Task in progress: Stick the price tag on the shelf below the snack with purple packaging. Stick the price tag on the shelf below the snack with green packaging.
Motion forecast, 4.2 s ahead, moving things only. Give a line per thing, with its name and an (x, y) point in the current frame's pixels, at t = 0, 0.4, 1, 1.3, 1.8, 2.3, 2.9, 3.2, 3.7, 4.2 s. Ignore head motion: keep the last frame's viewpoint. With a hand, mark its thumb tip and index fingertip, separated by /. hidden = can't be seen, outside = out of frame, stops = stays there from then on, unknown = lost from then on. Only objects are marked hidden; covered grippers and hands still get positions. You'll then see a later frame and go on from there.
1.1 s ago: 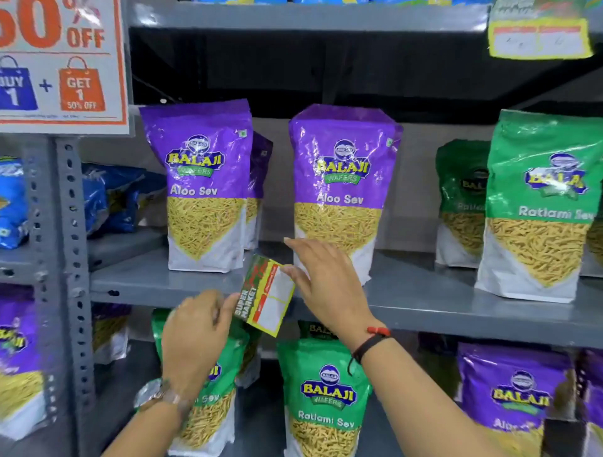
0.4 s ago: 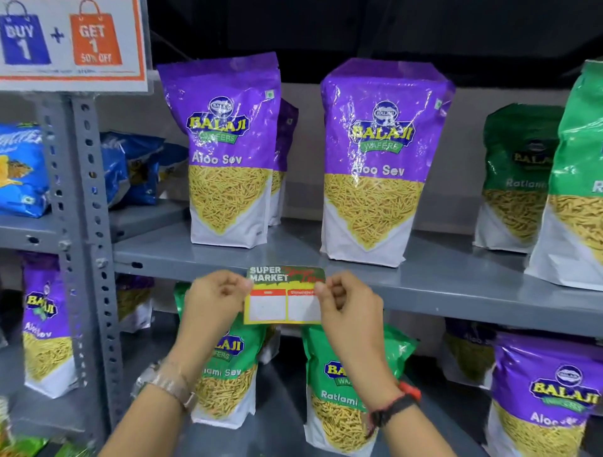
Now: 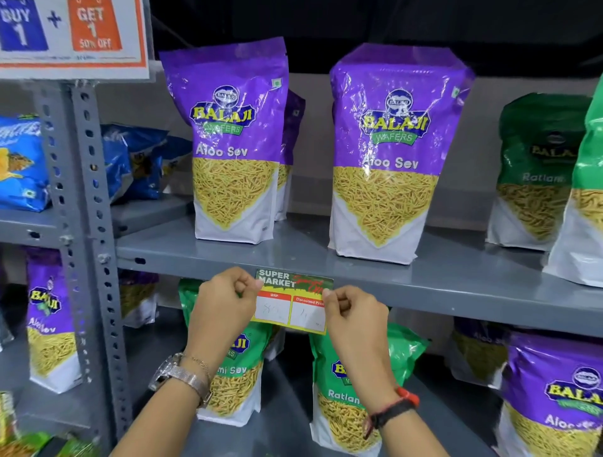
yellow and green price tag: (292, 301) (292, 300) (291, 298) (291, 297) (336, 286) stops
left hand: (259, 275)/(253, 293) (257, 273)/(253, 291) (270, 268)/(263, 256) (268, 267)/(265, 261) (219, 456)/(205, 455) outside outside outside outside outside
right hand: (325, 287)/(323, 305) (326, 285)/(324, 304) (321, 290)/(336, 277) (325, 274)/(329, 268) (272, 450)/(274, 425) outside outside outside outside outside

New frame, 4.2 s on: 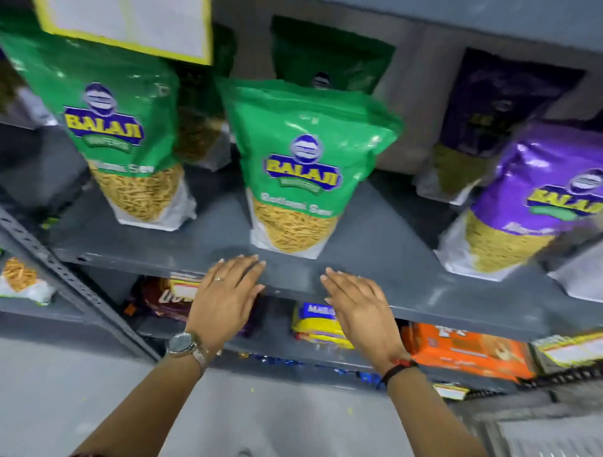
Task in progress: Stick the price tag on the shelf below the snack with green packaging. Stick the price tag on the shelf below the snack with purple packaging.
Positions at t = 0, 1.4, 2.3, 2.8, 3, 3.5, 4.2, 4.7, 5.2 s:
yellow and green price tag: (570, 351) outside (580, 357) outside outside hidden hidden hidden hidden
left hand: (261, 281)/(258, 269) (541, 337)/(552, 343) (529, 333)/(527, 319) (588, 304)/(579, 287) outside outside outside outside outside
right hand: (330, 304)/(323, 282) (594, 351)/(599, 353) (579, 344)/(578, 328) outside outside outside outside outside outside

